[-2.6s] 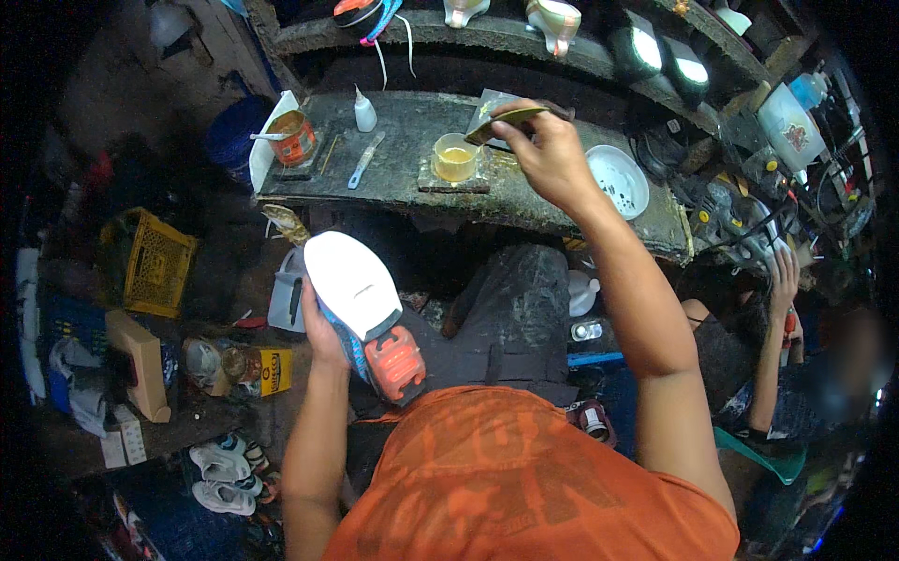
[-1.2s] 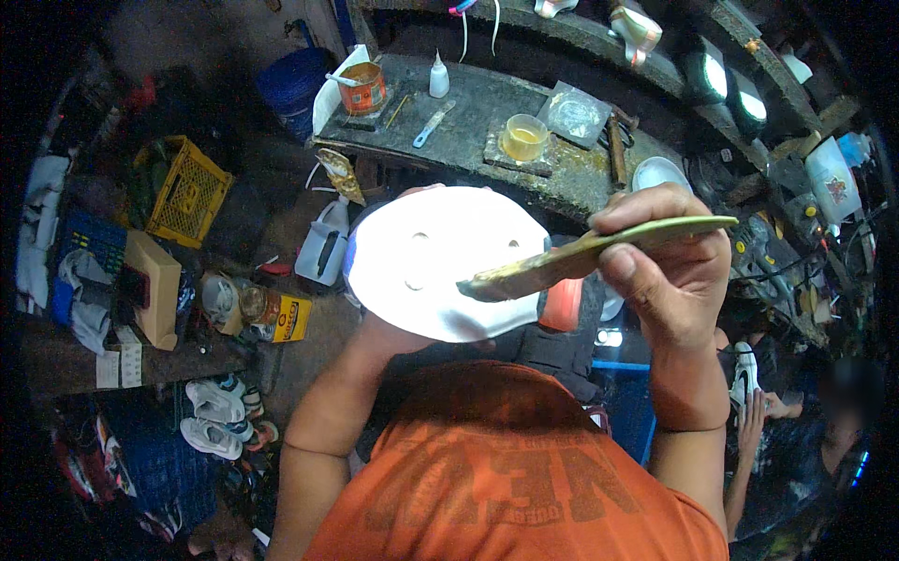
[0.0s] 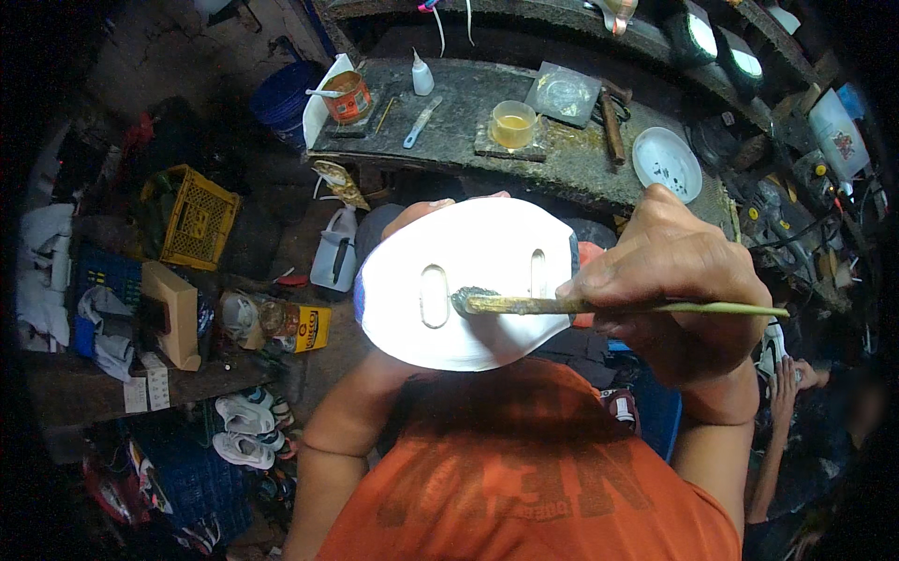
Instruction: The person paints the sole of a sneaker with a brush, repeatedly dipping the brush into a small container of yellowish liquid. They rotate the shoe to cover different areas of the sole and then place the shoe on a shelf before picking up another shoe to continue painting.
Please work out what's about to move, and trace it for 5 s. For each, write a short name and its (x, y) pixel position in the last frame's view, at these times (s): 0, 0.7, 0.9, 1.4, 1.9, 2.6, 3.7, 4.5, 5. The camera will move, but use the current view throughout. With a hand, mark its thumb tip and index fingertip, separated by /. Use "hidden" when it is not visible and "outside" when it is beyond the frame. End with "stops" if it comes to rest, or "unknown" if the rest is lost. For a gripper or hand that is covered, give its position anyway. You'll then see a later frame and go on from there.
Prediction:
sneaker with white and orange sole: (475, 283) (474, 256) (462, 254) (476, 281) (471, 261) (365, 279) (423, 339) (434, 344) (438, 340)
green-handled brush: (615, 306) (619, 363) (615, 359) (629, 261) (595, 368) (536, 92) (542, 217) (567, 238) (585, 259)
left hand: (494, 282)/(443, 202) (536, 311)/(470, 194) (528, 290)/(436, 196) (501, 335)/(485, 208) (497, 314)/(454, 216) (324, 230)/(385, 233) (444, 272)/(497, 250) (464, 278)/(505, 259) (453, 261)/(497, 261)
right hand: (576, 336)/(595, 291) (570, 371)/(588, 366) (576, 354)/(588, 359) (602, 276)/(606, 251) (612, 345)/(586, 306) (532, 96)/(536, 91) (539, 238)/(526, 207) (557, 265)/(542, 244) (572, 297)/(563, 266)

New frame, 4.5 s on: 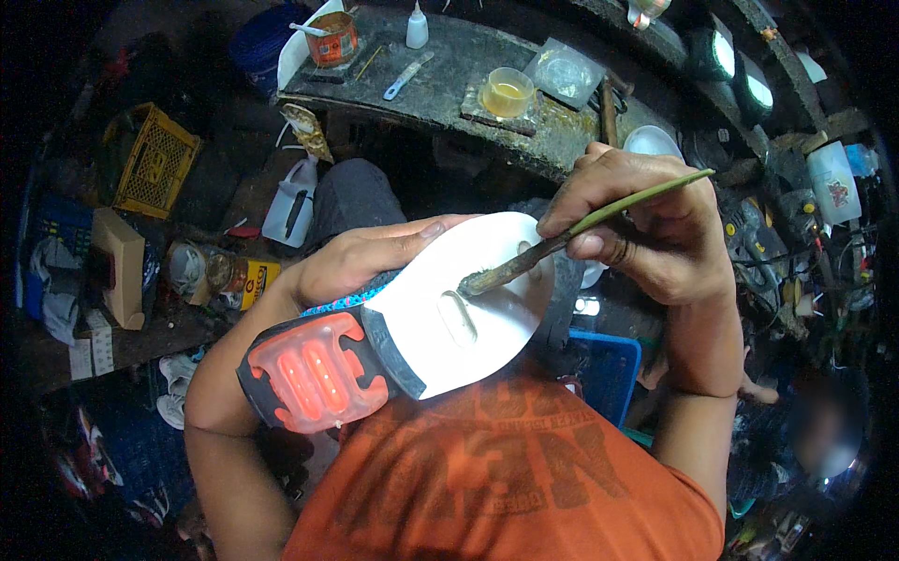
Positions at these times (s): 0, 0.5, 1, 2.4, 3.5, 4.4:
sneaker with white and orange sole: (399, 323) (402, 317) hidden (444, 286) (437, 295) (437, 275)
green-handled brush: (583, 226) (596, 251) (616, 255) (615, 231) (569, 318) (569, 258)
left hand: (444, 251)/(487, 234) (429, 229)/(475, 235) unknown
right hand: (565, 254)/(553, 228) (577, 293)/(569, 255) (599, 287)/(594, 265) (606, 238)/(620, 204) (558, 326)/(560, 305) (573, 255)/(586, 227)

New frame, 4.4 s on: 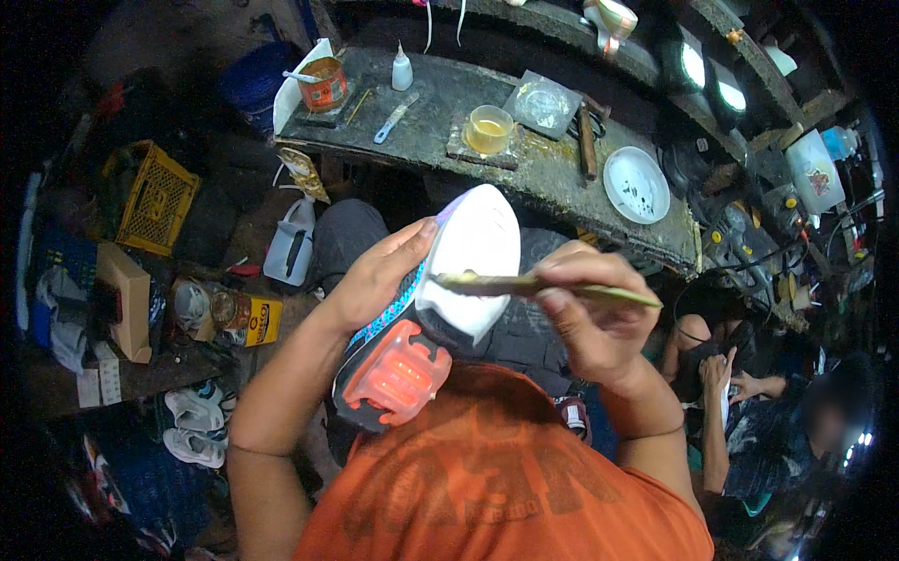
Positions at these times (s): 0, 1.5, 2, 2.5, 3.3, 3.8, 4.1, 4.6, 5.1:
sneaker with white and orange sole: (431, 309) (371, 250) (355, 257) (365, 258) (383, 245) (353, 247) (346, 250) (391, 260) (435, 266)
green-handled brush: (545, 286) (503, 201) (517, 221) (513, 253) (503, 289) (502, 302) (492, 309) (534, 235) (529, 228)
left hand: (423, 225)/(458, 226) (285, 249)/(347, 211) (279, 300)/(345, 227) (319, 300)/(340, 237) (359, 329)/(336, 267) (339, 323)/(406, 248) (343, 333)/(396, 247) (294, 296)/(361, 231) (361, 230)/(440, 210)
right hand: (549, 283)/(558, 257) (521, 193)/(504, 172) (505, 231)/(507, 189) (497, 260)/(496, 225) (486, 299)/(476, 266) (486, 318)/(481, 284) (476, 330)/(475, 295) (521, 247)/(522, 212) (515, 239)/(514, 205)

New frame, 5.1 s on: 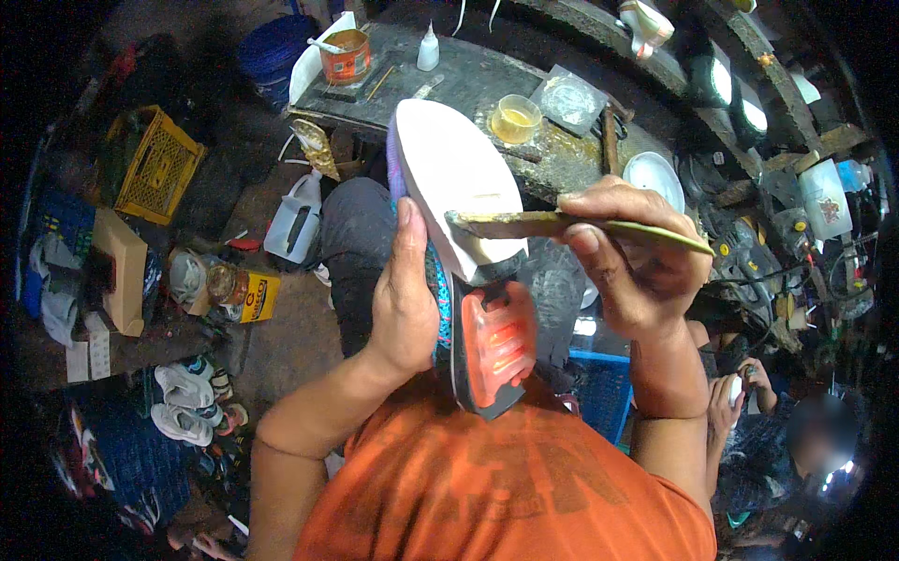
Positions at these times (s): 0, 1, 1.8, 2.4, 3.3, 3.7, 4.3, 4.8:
sneaker with white and orange sole: (464, 254) (477, 273) (459, 321) (461, 334) (461, 339) (456, 331) (446, 327) (471, 323)
green-handled brush: (579, 224) (594, 246) (586, 258) (624, 269) (622, 280) (630, 292) (659, 296) (675, 284)
left hand: (390, 209)/(471, 195) (448, 192)/(505, 220) (462, 220)/(494, 267) (477, 232)/(500, 277) (477, 237)/(498, 282) (465, 227)/(489, 282) (449, 217)/(483, 266) (485, 215)/(505, 261)
right hand: (562, 234)/(567, 199) (583, 254)/(582, 225) (583, 273)/(577, 248) (634, 283)/(627, 252) (607, 297)/(604, 271) (612, 309)/(613, 284) (641, 315)/(646, 293) (661, 320)/(646, 283)

